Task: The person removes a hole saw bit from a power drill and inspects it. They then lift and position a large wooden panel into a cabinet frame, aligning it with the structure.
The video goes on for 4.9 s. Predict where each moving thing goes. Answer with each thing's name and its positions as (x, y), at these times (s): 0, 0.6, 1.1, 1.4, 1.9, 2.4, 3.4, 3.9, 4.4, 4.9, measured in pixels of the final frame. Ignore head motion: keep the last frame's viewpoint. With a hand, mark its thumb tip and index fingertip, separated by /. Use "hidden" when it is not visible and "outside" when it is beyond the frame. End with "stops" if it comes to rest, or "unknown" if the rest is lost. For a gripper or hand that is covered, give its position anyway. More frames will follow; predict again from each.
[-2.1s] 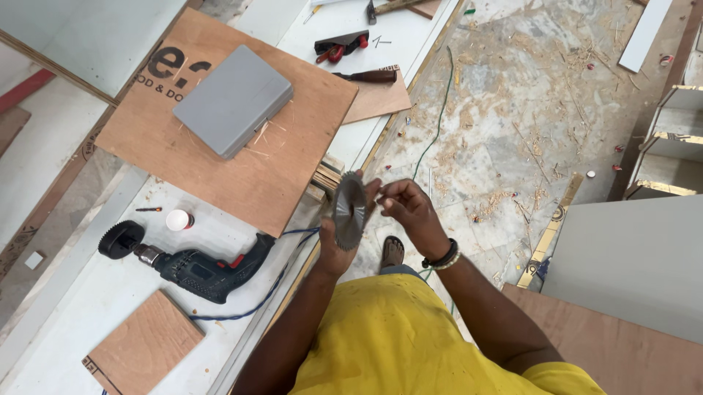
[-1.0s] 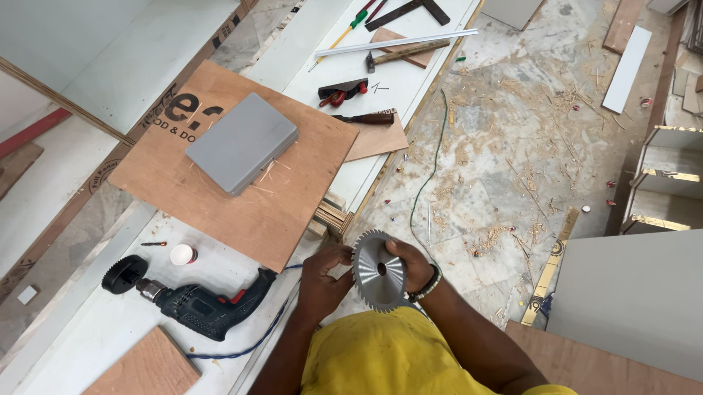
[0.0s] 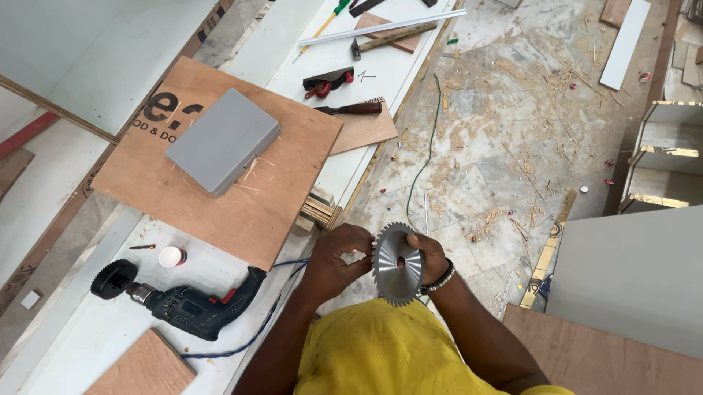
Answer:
circular saw blade: (398, 263) (424, 217) (382, 245) (383, 242) (399, 237) (419, 264) (374, 238) (317, 242) (304, 238) (325, 239)
left hand: (376, 264)/(372, 253) (293, 220)/(358, 187) (305, 225)/(384, 169) (313, 228)/(391, 176) (328, 226)/(392, 179) (404, 230)/(408, 236) (348, 255)/(342, 230) (311, 260)/(323, 239) (293, 259)/(305, 238) (309, 253)/(327, 238)
right hand: (413, 235)/(391, 241) (451, 213)/(437, 200) (403, 232)/(393, 224) (406, 231)/(396, 221) (424, 226)/(412, 221) (432, 248)/(425, 247) (387, 258)/(391, 245) (338, 272)/(351, 253) (318, 287)/(317, 289) (331, 277)/(343, 307)

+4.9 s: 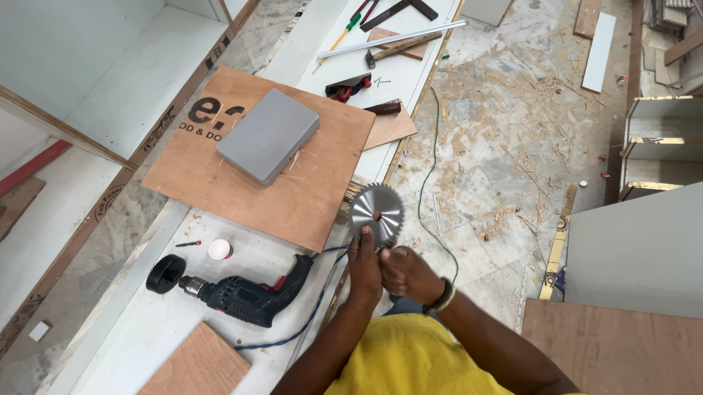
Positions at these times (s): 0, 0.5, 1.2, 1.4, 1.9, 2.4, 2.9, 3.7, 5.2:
circular saw blade: (377, 215) (374, 207) (419, 230) (421, 230) (447, 226) (439, 234) (448, 196) (455, 183) (458, 186)
left hand: (364, 228)/(377, 216) (361, 223)/(374, 209) (357, 239)/(375, 234) (391, 245)/(393, 243) (402, 258)/(399, 244) (410, 275)/(409, 262) (427, 287)/(415, 251) (453, 334)/(440, 252) (504, 284)/(485, 231)
right hand: (389, 248)/(402, 276) (396, 243)/(380, 250) (445, 233)/(411, 221) (452, 229)/(416, 220) (472, 230)/(434, 224) (468, 234)/(434, 228) (472, 206)/(443, 187) (451, 211)/(459, 208) (475, 198)/(460, 182)

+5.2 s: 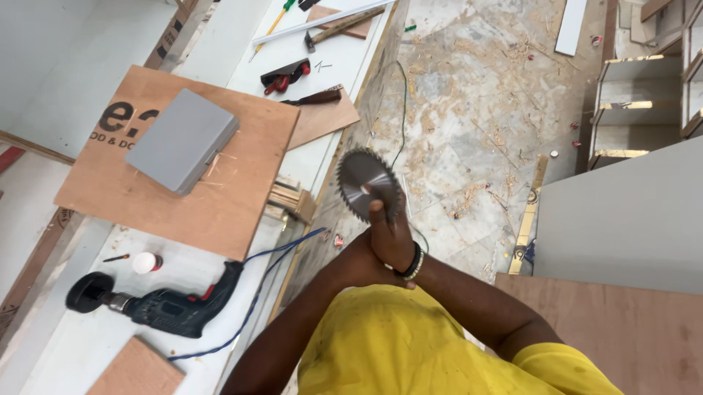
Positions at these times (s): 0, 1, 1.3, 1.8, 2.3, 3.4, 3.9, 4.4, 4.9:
circular saw blade: (368, 188) (436, 146) (416, 160) (406, 159) (395, 172) (387, 197) (403, 182) (508, 243) (524, 371)
left hand: (411, 288)/(403, 232) (447, 250)/(441, 201) (421, 213)/(423, 217) (390, 199)/(406, 201) (398, 209)/(417, 190) (381, 204)/(406, 203) (399, 210)/(421, 211) (507, 278)/(513, 287) (468, 364)/(466, 368)
right hand: (380, 201)/(375, 183) (454, 155)/(435, 146) (438, 166)/(417, 162) (420, 179)/(409, 167) (416, 182)/(395, 161) (398, 214)/(408, 189) (423, 206)/(411, 185) (523, 278)/(518, 261) outside/(531, 381)

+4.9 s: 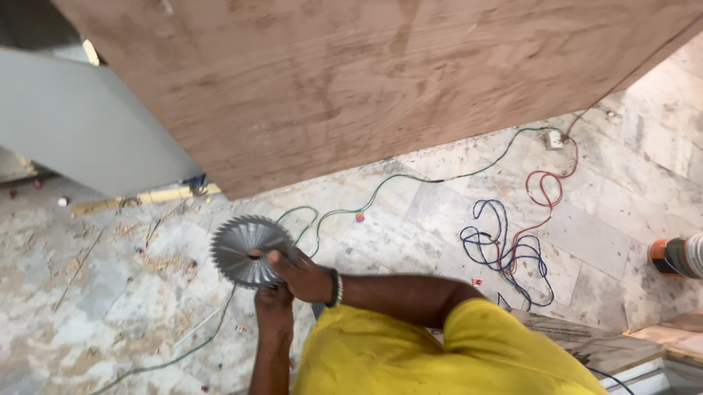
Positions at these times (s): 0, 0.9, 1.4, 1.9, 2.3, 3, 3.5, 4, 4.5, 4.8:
circular saw blade: (254, 252) (563, 302) outside outside outside hidden hidden hidden hidden hidden
large plywood sheet: (362, 82) (362, 82) (362, 82) (362, 82) (362, 82) (362, 82) (362, 82) (335, 39) (329, 50) (329, 51)
left hand: (288, 277)/(294, 274) (481, 266)/(476, 274) (507, 326)/(501, 331) (355, 239)/(358, 244) (374, 198)/(373, 208) (396, 27)/(392, 21) outside outside outside outside
right hand: (277, 252)/(257, 248) (567, 320)/(555, 310) outside outside (597, 393)/outside (440, 143)/(447, 136) outside outside outside outside

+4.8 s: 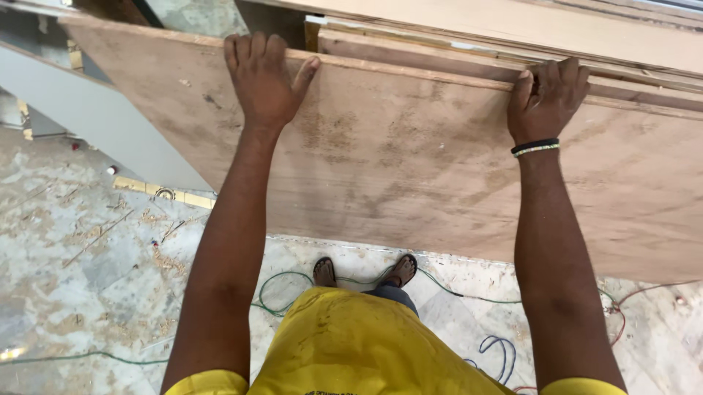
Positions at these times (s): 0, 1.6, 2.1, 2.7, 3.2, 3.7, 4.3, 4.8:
large plywood sheet: (406, 159) (395, 163) (401, 155) (435, 170) (447, 175) (482, 202) (488, 213) (496, 222)
large plywood sheet: (461, 61) (461, 61) (461, 61) (468, 76) (528, 89) (588, 132) (598, 163) (618, 188)
left hand: (318, 60)/(282, 50) (328, 70)/(289, 49) (327, 68)/(291, 51) (441, 87)/(419, 48) (486, 112)/(449, 84) (478, 139)/(439, 114) (479, 172)/(433, 145) (474, 194)/(436, 165)

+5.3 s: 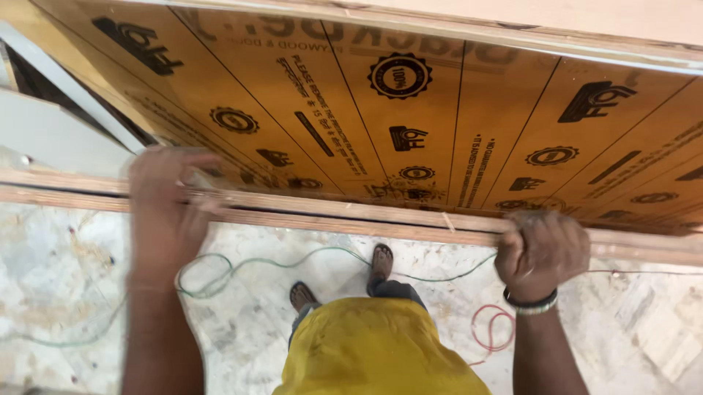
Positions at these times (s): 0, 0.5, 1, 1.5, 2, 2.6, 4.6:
large plywood sheet: (357, 225) (405, 235) (394, 243) (388, 227) (360, 265) (388, 239) (398, 225)
large plywood sheet: (357, 210) (409, 219) (403, 205) (393, 205) (377, 208) (398, 195) (409, 180)
orange printed laminate sheet: (395, 121) (395, 121) (395, 121) (395, 121) (395, 121) (406, 141) (453, 158)
left hand: (224, 193)/(211, 163) (405, 257)/(366, 209) (404, 249)/(359, 203) (398, 246)/(359, 202) (398, 252)/(355, 210) (396, 234)/(361, 186) (400, 142)/(349, 147)
right hand: (511, 238)/(513, 228) (495, 239)/(505, 220) (487, 250)/(502, 209) (495, 111)/(480, 59) (431, 65)/(431, 18) (433, 129)/(417, 77) unknown

